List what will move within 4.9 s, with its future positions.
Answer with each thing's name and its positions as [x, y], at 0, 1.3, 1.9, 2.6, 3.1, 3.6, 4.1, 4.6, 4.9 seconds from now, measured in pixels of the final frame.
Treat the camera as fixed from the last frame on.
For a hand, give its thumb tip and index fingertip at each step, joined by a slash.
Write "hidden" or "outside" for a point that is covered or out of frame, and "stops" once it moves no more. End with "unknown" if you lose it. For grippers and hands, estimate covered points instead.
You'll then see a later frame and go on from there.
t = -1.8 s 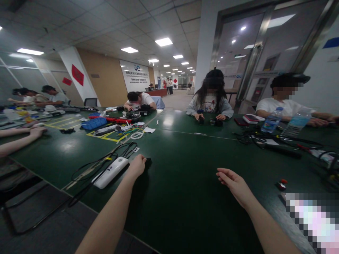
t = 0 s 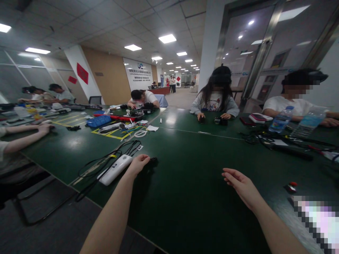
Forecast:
left hand: [151, 158]/[150, 159] [152, 163]/[153, 160] [154, 163]/[153, 162] [155, 163]/[154, 163] [156, 168]/[158, 164] [154, 165]/[158, 164] [154, 167]/[156, 165] [154, 169]/[157, 166] [156, 166]/[156, 167]

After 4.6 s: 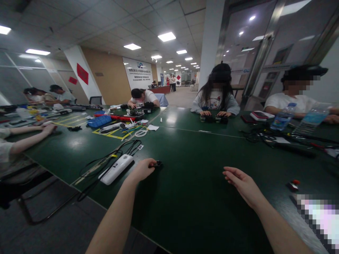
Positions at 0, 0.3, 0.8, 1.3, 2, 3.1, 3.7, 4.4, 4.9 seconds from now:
small black plastic device: [158, 164] [159, 164] [156, 161] [152, 160] [174, 163] [212, 177] stops
left hand: [154, 168]/[157, 165] [156, 165]/[156, 166] [153, 162]/[152, 163] [151, 161]/[151, 158] [175, 163]/[175, 161] [209, 181]/[213, 174] stops
right hand: [227, 172]/[224, 168] [227, 172]/[224, 168] [227, 172]/[223, 169] [227, 173]/[223, 168] [227, 173]/[223, 169] [224, 180]/[218, 173] [218, 184]/[212, 175] [218, 184]/[213, 178] [217, 184]/[213, 178]

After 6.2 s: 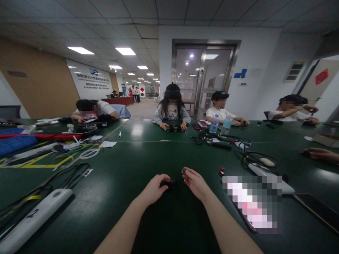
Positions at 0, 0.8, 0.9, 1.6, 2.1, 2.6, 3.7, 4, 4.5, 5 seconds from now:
small black plastic device: [170, 183] [171, 184] [171, 183] [171, 182] [172, 184] [171, 182] [171, 184] [173, 182] [146, 181] [102, 188]
small silver metal piece: [184, 170] [184, 170] [185, 169] [187, 169] [184, 170] [181, 171] [171, 179] [170, 179] [146, 176] [94, 182]
left hand: [167, 187]/[170, 180] [168, 187]/[171, 182] [168, 187]/[172, 182] [166, 179]/[170, 179] [166, 180]/[170, 179] [165, 179]/[169, 178] [174, 184]/[173, 180] [171, 180]/[172, 182] [146, 177]/[145, 181] [97, 184]/[97, 184]
right hand: [186, 170]/[185, 168] [187, 169]/[185, 168] [187, 169]/[185, 168] [189, 167]/[186, 167] [186, 170]/[186, 168] [183, 171]/[181, 170] [173, 181]/[170, 180] [178, 174]/[174, 177] [183, 171]/[177, 175] [182, 172]/[177, 175]

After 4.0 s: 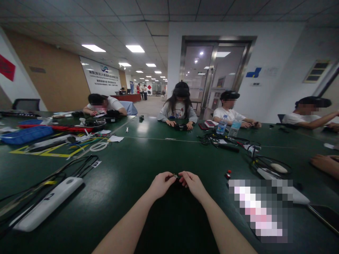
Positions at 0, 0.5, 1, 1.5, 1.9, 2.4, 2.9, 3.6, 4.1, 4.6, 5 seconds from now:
small black plastic device: [177, 180] [151, 177] [109, 180] [109, 181] [111, 179] [109, 178] [110, 179] [118, 179] stops
small silver metal piece: [175, 176] [151, 172] [103, 173] [102, 173] [104, 173] [106, 176] [98, 165] hidden hidden hidden hidden
left hand: [176, 178]/[176, 180] [151, 173]/[150, 176] [105, 176]/[105, 175] [105, 174]/[101, 175] [107, 174]/[103, 177] [109, 177]/[107, 178] [102, 169]/[101, 169] [114, 182]/[115, 180] stops

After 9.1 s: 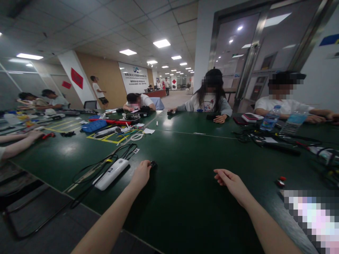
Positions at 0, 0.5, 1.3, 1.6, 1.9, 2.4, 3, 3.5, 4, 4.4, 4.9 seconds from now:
small black plastic device: [154, 164] [154, 164] [154, 164] [152, 164] [151, 164] [151, 164] [149, 157] [150, 161] [153, 165] stops
left hand: [150, 166]/[151, 164] [151, 167]/[153, 165] [152, 167]/[154, 166] [150, 166]/[151, 165] [148, 169]/[150, 163] [147, 169]/[150, 164] [147, 163]/[147, 159] [147, 165]/[151, 158] [150, 169]/[152, 165] stops

